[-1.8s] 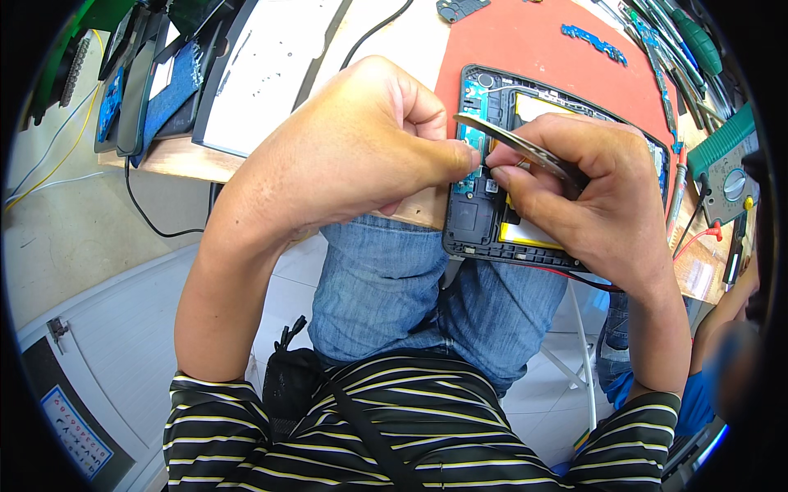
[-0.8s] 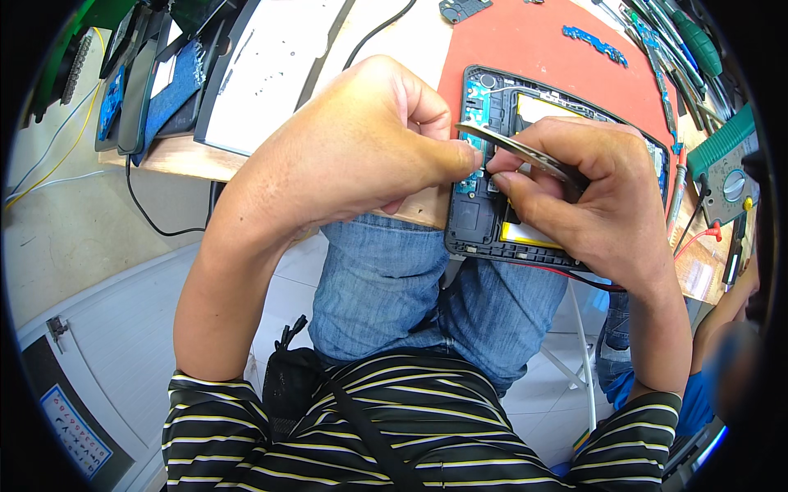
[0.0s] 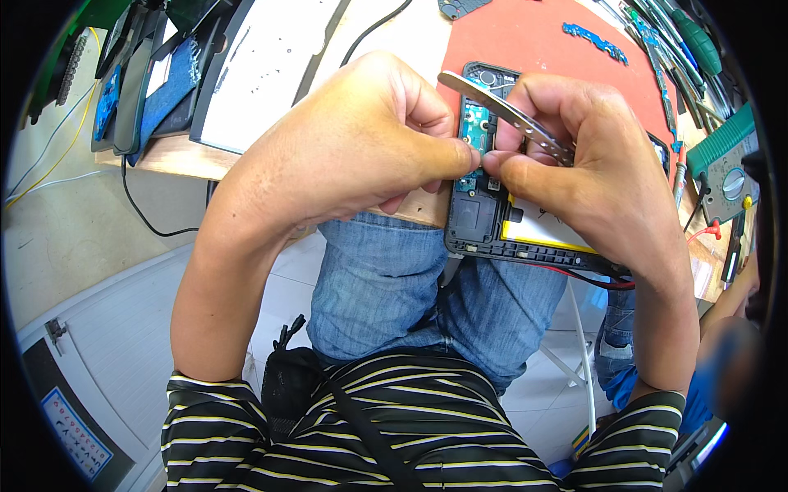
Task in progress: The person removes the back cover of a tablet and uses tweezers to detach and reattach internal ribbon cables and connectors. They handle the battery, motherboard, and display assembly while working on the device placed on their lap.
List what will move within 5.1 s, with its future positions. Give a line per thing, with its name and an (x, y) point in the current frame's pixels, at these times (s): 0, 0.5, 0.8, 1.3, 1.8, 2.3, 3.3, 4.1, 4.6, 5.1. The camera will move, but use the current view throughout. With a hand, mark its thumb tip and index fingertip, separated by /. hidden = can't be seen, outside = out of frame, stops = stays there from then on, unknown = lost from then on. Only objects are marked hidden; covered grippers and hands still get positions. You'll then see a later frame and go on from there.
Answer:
metal tweezers: (515, 118) (512, 108) (515, 106) (514, 106) (507, 100) (492, 95) hidden (724, 293) (714, 272) (711, 273)
left hand: (469, 159)/(416, 185) (472, 163)/(424, 187) (471, 164)/(424, 189) (472, 163)/(422, 187) (478, 162)/(423, 184) (479, 159)/(417, 177) (374, 165)/(352, 190) (389, 162)/(373, 177) (426, 138)/(446, 100) (454, 127)/(465, 93)
right hand: (500, 162)/(520, 157) (496, 165)/(516, 158) (495, 167)/(516, 159) (494, 167)/(518, 159) (492, 165)/(519, 161) (488, 161)/(511, 157) (711, 272)/(684, 284) (716, 282)/(680, 294) (713, 247)/(694, 256) (712, 247)/(692, 255)

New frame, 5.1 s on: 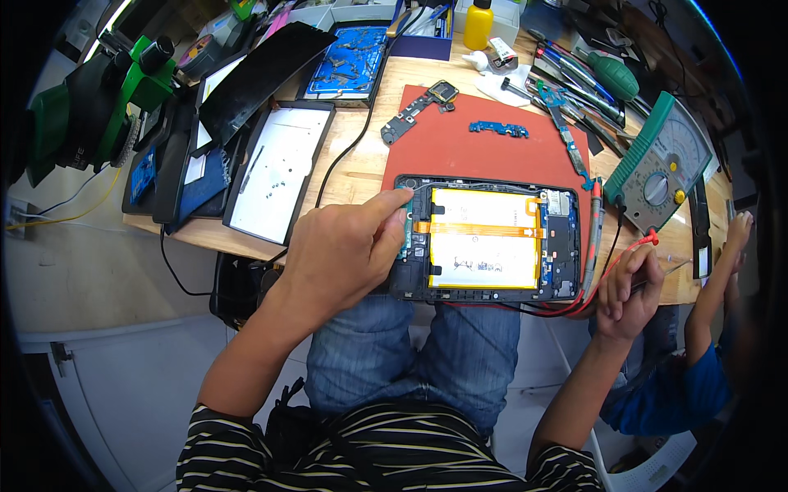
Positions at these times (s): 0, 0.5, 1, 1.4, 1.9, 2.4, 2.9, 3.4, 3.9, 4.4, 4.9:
small blue circuit board: (499, 128) (499, 128) (499, 128) (499, 128) (499, 128) (499, 129) (454, 145) (411, 165) stops
left hand: (396, 218)/(404, 193) (429, 182)/(426, 169) (412, 208)/(408, 197) (453, 123)/(452, 104) (463, 127)/(461, 116) (468, 133)/(462, 122) (411, 155)/(416, 137) (376, 180)/(376, 161) (377, 192)/(382, 167) (378, 202)/(383, 175) (404, 275)/(399, 252)

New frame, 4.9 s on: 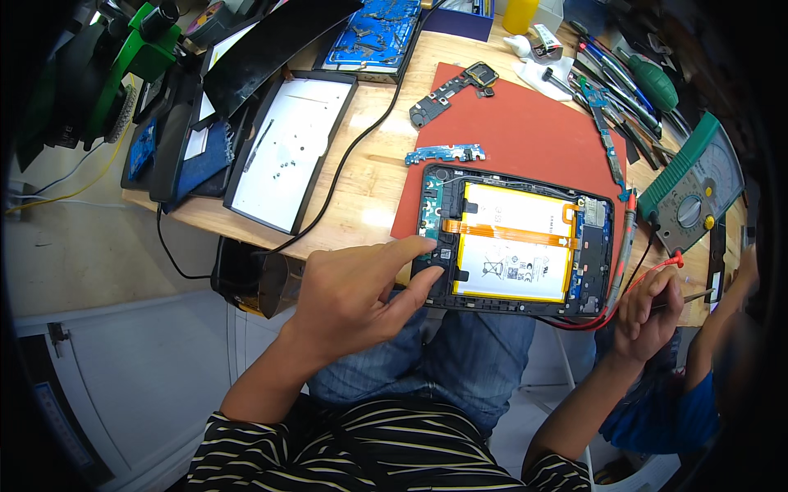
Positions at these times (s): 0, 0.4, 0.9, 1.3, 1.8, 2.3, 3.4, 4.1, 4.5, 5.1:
metal tweezers: (685, 299) (692, 295) (510, 167) (520, 163) (518, 158) (516, 159) (626, 105) (563, 141) (566, 144) (605, 121)
tiny wire piece: hidden (436, 231) (440, 185) (451, 187) (450, 185) (449, 186) (521, 166) (526, 157) (525, 157) (529, 166)
left hand: (423, 275)/(420, 250) (426, 242)/(424, 230) (430, 187)/(432, 187) (428, 195)/(434, 191) (435, 188)/(438, 192) (437, 187)/(437, 194) (501, 159)/(501, 162) (513, 158)/(517, 150) (505, 176)/(505, 167) (497, 194)/(514, 166)
right hand: (676, 277)/(655, 291) (669, 272)/(650, 285) (447, 191)/(446, 178) (461, 185)/(463, 194) (462, 183)/(465, 195) (461, 185)/(463, 194) (581, 108)/(561, 136) (537, 166)/(546, 160) (536, 167)/(545, 162) (585, 112)/(567, 137)

